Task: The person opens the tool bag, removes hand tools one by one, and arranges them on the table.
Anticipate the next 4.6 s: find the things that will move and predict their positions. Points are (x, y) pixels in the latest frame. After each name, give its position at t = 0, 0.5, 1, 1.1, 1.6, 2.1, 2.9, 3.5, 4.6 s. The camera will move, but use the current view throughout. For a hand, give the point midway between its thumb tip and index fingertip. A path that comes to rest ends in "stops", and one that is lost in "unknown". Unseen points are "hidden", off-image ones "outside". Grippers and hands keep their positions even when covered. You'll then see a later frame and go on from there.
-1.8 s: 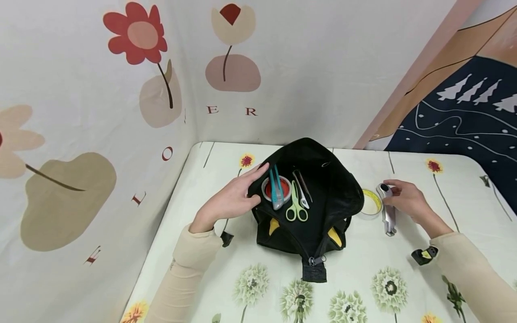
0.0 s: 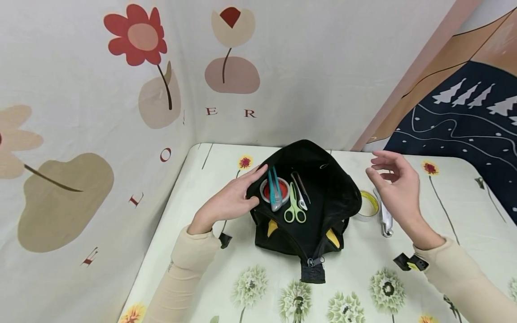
right hand: (365, 161) (330, 162) (315, 161) (312, 161) (298, 169) (294, 176) (291, 186) stops

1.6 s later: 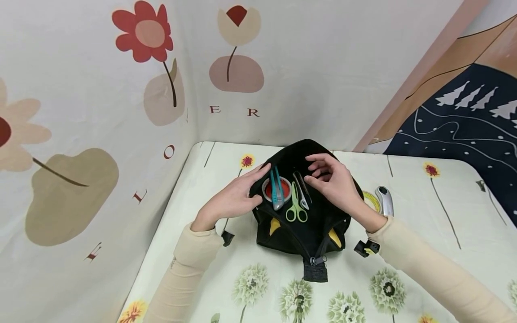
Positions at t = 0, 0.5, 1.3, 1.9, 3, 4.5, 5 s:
right hand: (300, 169) (297, 176) (293, 185) (293, 185) (293, 187) (297, 188) (298, 188)

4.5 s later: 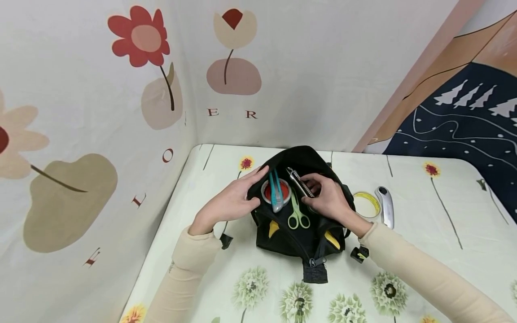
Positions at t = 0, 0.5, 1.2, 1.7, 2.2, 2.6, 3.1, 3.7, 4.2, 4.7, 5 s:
black and silver utility knife: (302, 186) (302, 185) (307, 182) (314, 179) (322, 176) (330, 175) (341, 175) (363, 175) (373, 179) (386, 184) (392, 188)
right hand: (296, 190) (297, 189) (300, 186) (307, 179) (314, 176) (322, 175) (335, 175) (356, 175) (367, 179) (381, 185) (386, 187)

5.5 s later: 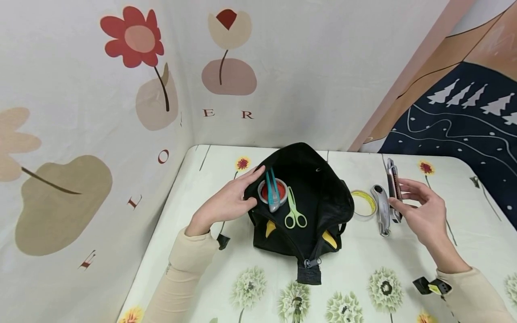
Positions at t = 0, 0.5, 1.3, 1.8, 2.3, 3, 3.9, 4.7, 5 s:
black and silver utility knife: (394, 191) (399, 196) (401, 203) (398, 208) stops
right hand: (388, 189) (393, 194) (394, 203) (392, 207) (392, 207) (398, 200) (371, 179) (324, 172) (309, 176)

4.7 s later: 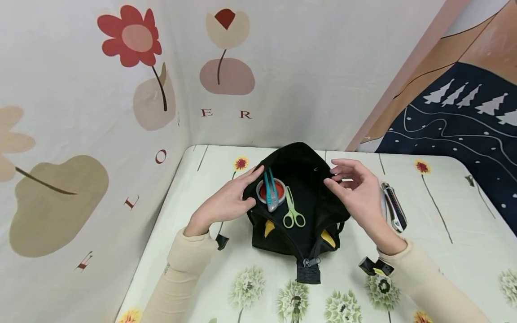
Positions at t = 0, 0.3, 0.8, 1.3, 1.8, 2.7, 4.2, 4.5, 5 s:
light green scissors: (292, 210) (292, 210) (292, 210) (292, 210) (291, 209) (291, 210) (295, 203) (295, 199) (297, 194)
right hand: (322, 172) (308, 176) (293, 182) (286, 194) (283, 201) (281, 207) (288, 198) (288, 196) (290, 189)

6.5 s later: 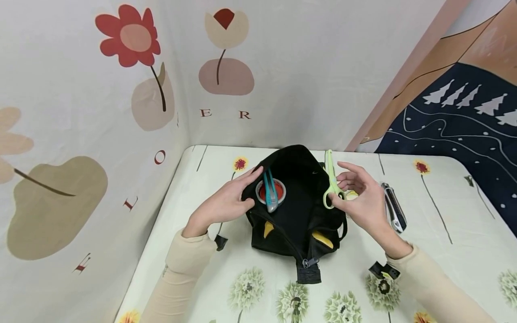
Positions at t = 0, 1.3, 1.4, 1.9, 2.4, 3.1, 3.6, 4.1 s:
light green scissors: (333, 184) (380, 184) (384, 184) (400, 189) (412, 193) (416, 199) (413, 205) (411, 207)
right hand: (328, 180) (376, 181) (379, 182) (396, 185) (408, 190) (412, 195) (410, 202) (407, 204)

